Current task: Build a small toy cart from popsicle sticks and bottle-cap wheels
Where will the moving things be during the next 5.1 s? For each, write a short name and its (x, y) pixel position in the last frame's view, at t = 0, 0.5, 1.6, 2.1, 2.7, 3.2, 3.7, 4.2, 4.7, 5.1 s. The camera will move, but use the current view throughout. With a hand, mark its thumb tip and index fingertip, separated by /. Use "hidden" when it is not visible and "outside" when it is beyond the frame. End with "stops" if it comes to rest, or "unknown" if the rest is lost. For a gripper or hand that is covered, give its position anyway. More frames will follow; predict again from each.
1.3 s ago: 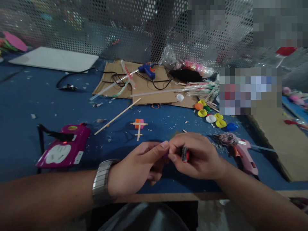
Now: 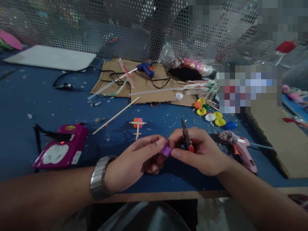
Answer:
purple bottle cap: (166, 151) (154, 133) (150, 136) (149, 146) (150, 152) (151, 155) (155, 162) (156, 168) (158, 150) (158, 152)
red utility knife: (188, 140) (178, 134) (171, 152) (173, 157) (174, 158) (174, 159) (175, 164) (175, 167) (177, 155) (177, 157)
left hand: (170, 137)/(164, 152) (163, 132)/(157, 131) (150, 130)/(161, 134) (178, 162)/(160, 146) (180, 166)/(161, 151) (178, 168)/(161, 151) (179, 173)/(159, 156) (184, 182)/(160, 162) (179, 165)/(172, 146) (183, 176)/(165, 143)
right hand: (169, 154)/(174, 156) (178, 143)/(174, 149) (164, 167)/(175, 167) (169, 172)/(181, 171) (171, 172)/(185, 171) (170, 174)/(185, 172) (170, 181)/(191, 174) (170, 181)/(186, 181) (168, 171)/(185, 169) (170, 170)/(187, 170)

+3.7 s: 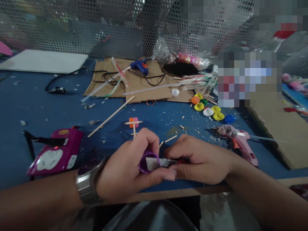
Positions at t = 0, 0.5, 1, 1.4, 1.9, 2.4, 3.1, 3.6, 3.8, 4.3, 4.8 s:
purple bottle cap: (149, 162) (151, 168) (152, 150) (151, 153) (150, 155) (149, 155) (151, 155) (153, 158) (153, 160) (150, 145) (160, 150)
red utility knife: (171, 163) (171, 166) (172, 154) (173, 155) (174, 157) (175, 158) (175, 159) (175, 162) (176, 161) (185, 144) (179, 139)
left hand: (174, 172)/(154, 156) (180, 182)/(155, 162) (174, 164)/(167, 145) (176, 176)/(159, 143) (174, 187)/(160, 144) (175, 193)/(158, 145) (175, 188)/(161, 149) (170, 199)/(161, 156) (172, 192)/(162, 155) (161, 156)/(159, 140) (173, 162)/(162, 146)
right hand: (165, 181)/(187, 173) (166, 181)/(182, 180) (163, 171)/(181, 168) (165, 170)/(183, 169) (170, 174)/(186, 172) (171, 174)/(184, 175) (171, 176)/(183, 177) (169, 180)/(183, 181) (169, 179)/(186, 177) (167, 159)/(180, 157) (159, 156)/(170, 152)

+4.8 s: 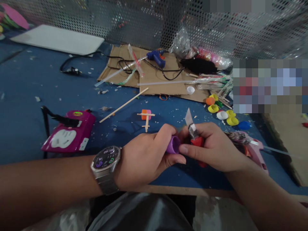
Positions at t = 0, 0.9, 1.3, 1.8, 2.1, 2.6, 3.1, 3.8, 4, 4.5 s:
purple bottle cap: (173, 145) (170, 139) (170, 135) (172, 123) (172, 126) (169, 120) (163, 114) (162, 121) (166, 127) (167, 129)
red utility knife: (195, 137) (194, 136) (198, 131) (208, 123) (197, 118) (197, 123) (197, 133) (193, 128) (192, 130) (193, 132)
left hand: (191, 158)/(175, 141) (187, 146)/(174, 138) (184, 141)/(176, 136) (183, 133)/(177, 119) (186, 139)/(170, 129) (177, 125)/(177, 120) (166, 113)/(173, 110) (163, 118)/(172, 121) (167, 129)/(176, 127) (170, 133)/(177, 130)
right hand: (173, 150)/(182, 149) (177, 139)/(184, 146) (178, 134)/(180, 138) (187, 119)/(190, 126) (186, 122)/(181, 124) (194, 126)/(185, 125) (181, 137)/(174, 121) (181, 129)/(174, 113) (182, 129)/(173, 115) (185, 128)/(174, 115)

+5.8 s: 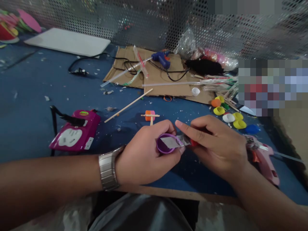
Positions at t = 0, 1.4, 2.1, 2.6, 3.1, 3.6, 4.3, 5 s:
purple bottle cap: (166, 144) (167, 147) (167, 153) (168, 144) (171, 141) (173, 135) (177, 134) (180, 136)
red utility knife: (190, 141) (192, 142) (189, 145) (193, 142) (202, 136) (206, 138) (200, 135) (210, 123)
left hand: (181, 149)/(173, 148) (171, 161)/(165, 160) (172, 170)/(165, 164) (173, 157)/(170, 140) (176, 154)/(177, 142) (180, 143)/(175, 143) (195, 140)/(183, 143) (185, 145)/(182, 130)
right hand: (188, 135)/(174, 123) (191, 135)/(176, 124) (190, 137)/(174, 126) (192, 133)/(178, 126) (183, 134)/(178, 130) (179, 138)/(174, 132) (185, 136)/(184, 135) (185, 127)/(190, 133)

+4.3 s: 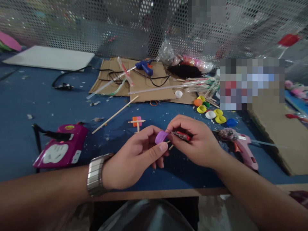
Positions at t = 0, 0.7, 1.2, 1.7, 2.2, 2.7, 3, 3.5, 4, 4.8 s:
purple bottle cap: (161, 137) (164, 138) (165, 143) (162, 139) (161, 138) (164, 150) (165, 148) (163, 139) (162, 137) (151, 138)
red utility knife: (182, 135) (188, 123) (190, 129) (191, 130) (196, 131) (189, 132) (195, 136) (197, 122) (186, 124) (181, 138)
left hand: (173, 141)/(167, 144) (169, 146)/(167, 132) (173, 152)/(169, 141) (172, 145)/(168, 140) (173, 144)/(167, 139) (178, 143)/(164, 151) (176, 140)/(162, 150) (165, 134)/(163, 143) (164, 141)/(159, 141) (174, 157)/(151, 128)
right hand: (170, 138)/(168, 137) (167, 129)/(173, 134) (164, 143)/(168, 141) (164, 141)/(168, 142) (164, 143)/(168, 143) (164, 148)/(169, 145) (165, 146)/(171, 147) (183, 130)/(169, 123) (185, 127)/(172, 117) (182, 141)/(173, 139)

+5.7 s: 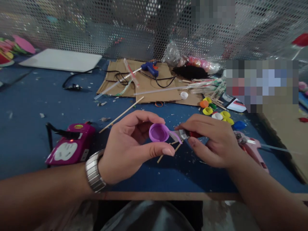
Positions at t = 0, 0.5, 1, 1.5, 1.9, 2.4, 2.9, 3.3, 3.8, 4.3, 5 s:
purple bottle cap: (159, 133) (161, 132) (169, 131) (168, 129) (166, 128) (167, 129) (167, 130) (168, 131) (167, 128) (166, 127) (169, 132)
left hand: (183, 151)/(159, 123) (180, 150)/(162, 125) (177, 148)/(174, 124) (172, 137)/(169, 120) (171, 138)/(167, 121) (171, 137)/(167, 120) (170, 133)/(167, 119) (172, 135)/(170, 121) (169, 128)/(167, 118) (167, 127)/(165, 120) (170, 133)/(170, 125)
right hand: (186, 138)/(177, 132) (181, 142)/(173, 133) (183, 139)/(175, 130) (181, 138)/(175, 129) (184, 137)/(176, 128) (184, 136)/(176, 128) (183, 137)/(177, 130) (185, 140)/(176, 133) (185, 138)/(177, 129) (185, 138)/(177, 130) (184, 141)/(176, 133)

